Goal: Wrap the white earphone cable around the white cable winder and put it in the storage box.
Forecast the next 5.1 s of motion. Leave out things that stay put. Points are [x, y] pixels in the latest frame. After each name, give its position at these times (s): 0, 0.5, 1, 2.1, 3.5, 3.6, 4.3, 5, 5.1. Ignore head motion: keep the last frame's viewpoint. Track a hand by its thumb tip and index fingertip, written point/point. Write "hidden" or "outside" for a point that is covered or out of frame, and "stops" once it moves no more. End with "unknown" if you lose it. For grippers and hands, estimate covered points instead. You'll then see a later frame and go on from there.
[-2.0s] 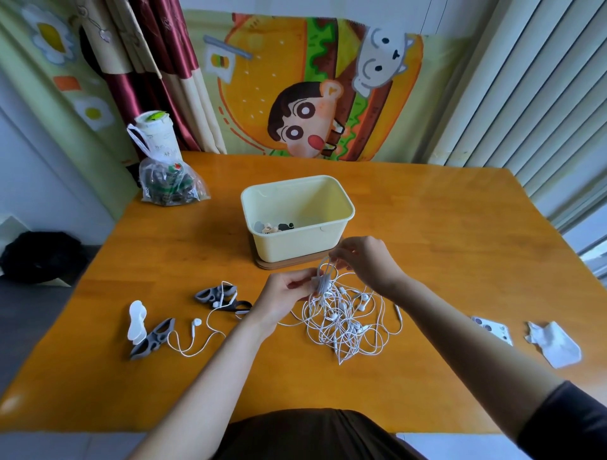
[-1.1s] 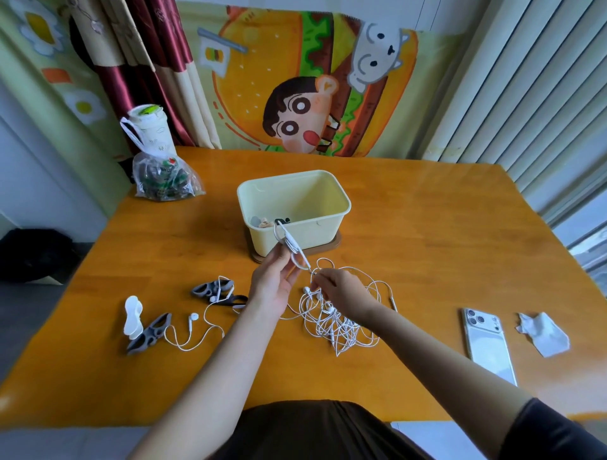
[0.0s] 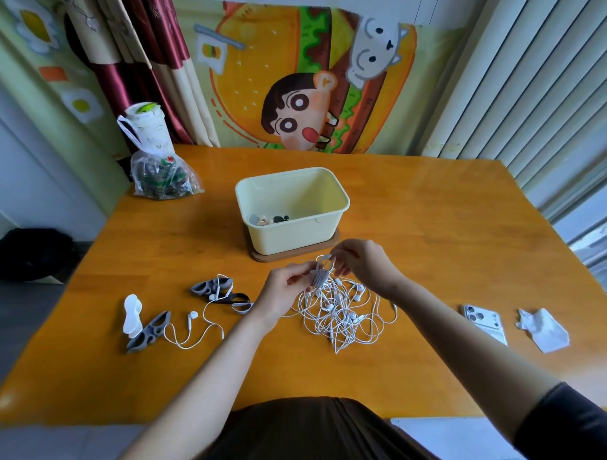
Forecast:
white cable winder with earphone cable: [320, 277] [317, 243] [325, 261] [309, 233] [318, 235] [316, 232] [316, 233] [305, 238] [303, 237]
left hand: [316, 274]/[325, 261] [316, 253]/[323, 235] [319, 267]/[331, 244] [316, 244]/[315, 229] [325, 246]/[332, 225] [333, 241]/[336, 226] [319, 232]/[325, 218] [306, 235]/[318, 229] [306, 238]/[317, 232]
right hand: [337, 249]/[331, 259] [330, 251]/[324, 259] [328, 258]/[322, 270] [323, 239]/[321, 243] [332, 238]/[338, 242] [329, 239]/[335, 240] [324, 239]/[328, 238] [316, 242]/[317, 244] [314, 245]/[313, 247]

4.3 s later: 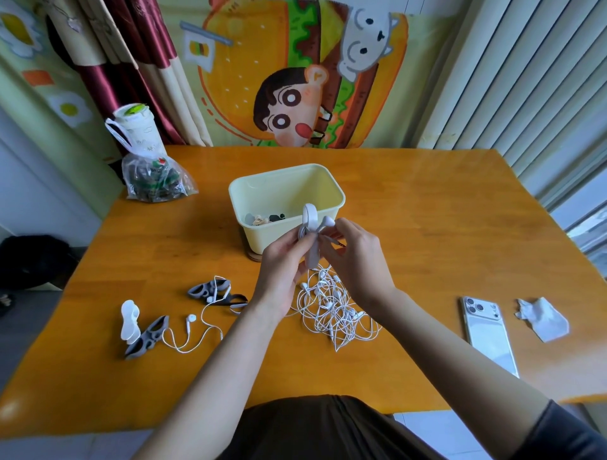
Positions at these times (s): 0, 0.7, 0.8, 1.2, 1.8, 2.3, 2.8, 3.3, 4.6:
white cable winder with earphone cable: [311, 232] [299, 237] [298, 236] [312, 241] [312, 240] [308, 240] [303, 239] [301, 240] [303, 246]
left hand: [314, 231]/[319, 217] [301, 234]/[312, 228] [301, 237]/[312, 231] [311, 237]/[319, 228] [305, 238]/[318, 224] [303, 237]/[310, 222] [302, 237]/[306, 218] [304, 241]/[302, 228] [315, 245]/[298, 241]
right hand: [319, 237]/[323, 237] [311, 242]/[312, 243] [309, 245]/[308, 246] [324, 232]/[326, 236] [326, 230]/[325, 236] [322, 235]/[322, 244] [314, 247]/[315, 253] [307, 250]/[314, 255] [312, 250]/[320, 253]

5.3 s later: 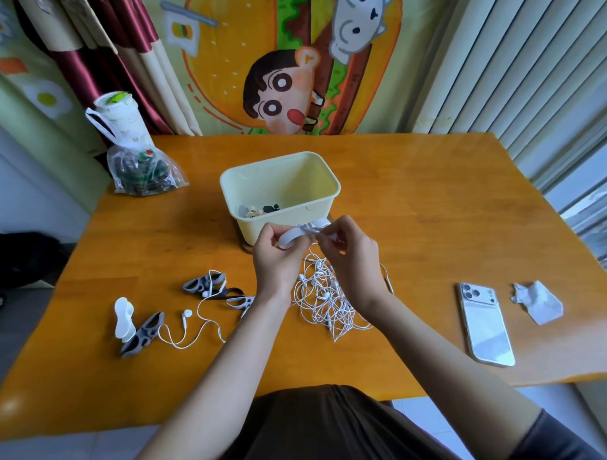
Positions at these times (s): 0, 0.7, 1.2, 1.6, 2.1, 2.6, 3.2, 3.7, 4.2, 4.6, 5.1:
white cable winder with earphone cable: [303, 232] [315, 240] [310, 232] [303, 233] [306, 240] [305, 241] [305, 240] [304, 239] [300, 232] [309, 234] [319, 235]
left hand: [310, 235]/[296, 231] [323, 240]/[313, 235] [318, 232]/[307, 228] [313, 234]/[304, 230] [319, 240]/[311, 233] [316, 241]/[305, 232] [316, 242]/[305, 232] [311, 236]/[302, 228] [309, 234]/[301, 222] [308, 232]/[296, 216] [321, 239]/[314, 228]
right hand: [318, 235]/[325, 241] [338, 229]/[339, 234] [330, 222]/[336, 227] [320, 231]/[321, 232] [321, 230]/[321, 232] [318, 230]/[318, 239] [316, 228]/[320, 237] [313, 237]/[316, 243] [316, 238]/[315, 239] [324, 232]/[324, 233] [326, 240]/[324, 240]

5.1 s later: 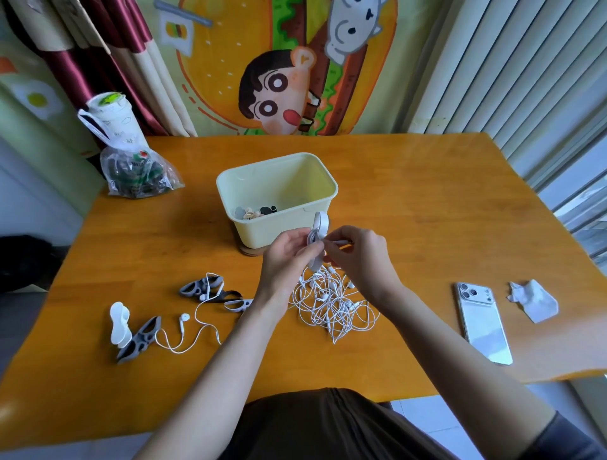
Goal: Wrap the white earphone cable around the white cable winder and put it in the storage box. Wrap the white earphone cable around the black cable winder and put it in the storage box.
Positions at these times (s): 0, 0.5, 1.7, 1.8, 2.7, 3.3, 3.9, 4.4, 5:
white cable winder with earphone cable: [318, 237] [315, 246] [314, 239] [304, 240] [282, 168] [273, 192] [266, 210] stops
tangled white earphones: [330, 301] [330, 301] [330, 301] [330, 301] [330, 301] [330, 301] [330, 301] [337, 301] [335, 287]
left hand: [320, 241]/[313, 230] [306, 240]/[308, 233] [308, 237]/[311, 226] [299, 238]/[299, 231] [252, 209]/[251, 210] [243, 229]/[240, 224] [244, 224]/[249, 212] [287, 310]/[284, 307] [265, 215]/[268, 222]
right hand: [325, 242]/[323, 242] [319, 244]/[318, 243] [324, 238]/[326, 243] [333, 242]/[336, 233] [288, 179]/[295, 176] [278, 210]/[280, 211] [277, 187]/[273, 181] [322, 298]/[311, 281] [316, 251]/[314, 263]

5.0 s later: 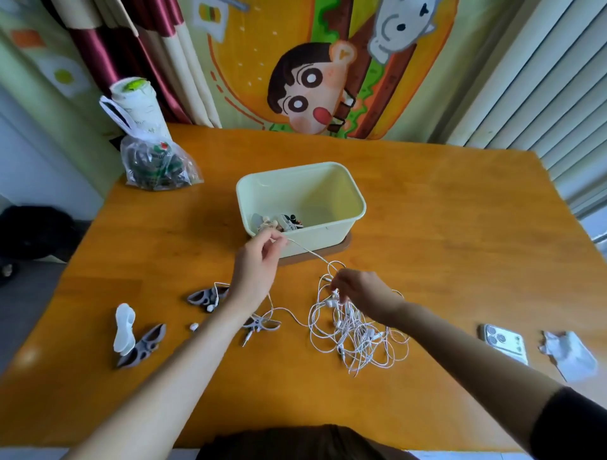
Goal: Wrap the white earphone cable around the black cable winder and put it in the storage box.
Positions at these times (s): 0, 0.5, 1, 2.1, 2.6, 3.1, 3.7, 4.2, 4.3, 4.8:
tangled white earphones: [353, 324] [368, 303] [364, 311] [370, 324] [362, 320] [350, 315] [349, 321] [337, 327] [336, 325] [341, 330]
left hand: [285, 238]/[288, 245] [302, 224]/[298, 201] [269, 197]/[286, 207] [284, 204]/[299, 213] [374, 287]/[365, 291] [341, 307]/[342, 291] [347, 297]/[355, 285] [332, 285]/[334, 297] [326, 280]/[329, 292] [363, 259]/[362, 269]
right hand: [335, 279]/[332, 291] [361, 174]/[352, 191] [366, 254]/[365, 265] [384, 300]/[383, 300] [368, 260]/[366, 273] [383, 244]/[382, 259] [389, 238]/[388, 252] [418, 254]/[408, 265] [434, 261]/[423, 268] [380, 263]/[374, 273]

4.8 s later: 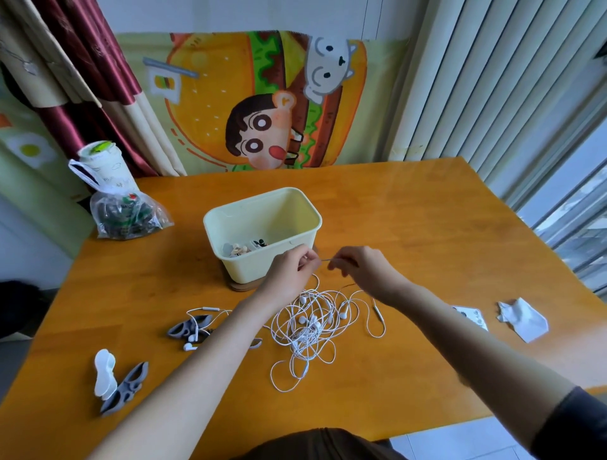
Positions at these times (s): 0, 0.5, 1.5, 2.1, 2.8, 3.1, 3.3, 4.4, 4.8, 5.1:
left hand: [318, 258]/[318, 266] [312, 251]/[319, 267] [322, 230]/[329, 246] [304, 253]/[307, 270] [330, 240]/[331, 262] [320, 259]/[321, 278] [313, 274]/[319, 288] [322, 277]/[326, 273] [308, 278]/[314, 268] [310, 288]/[309, 268]
right hand: [333, 258]/[331, 269] [399, 232]/[394, 217] [400, 238]/[391, 208] [398, 225]/[388, 236] [344, 237]/[339, 251] [385, 228]/[375, 242] [404, 236]/[389, 247] [337, 250]/[331, 264] [334, 244]/[328, 258] [335, 232]/[329, 244]

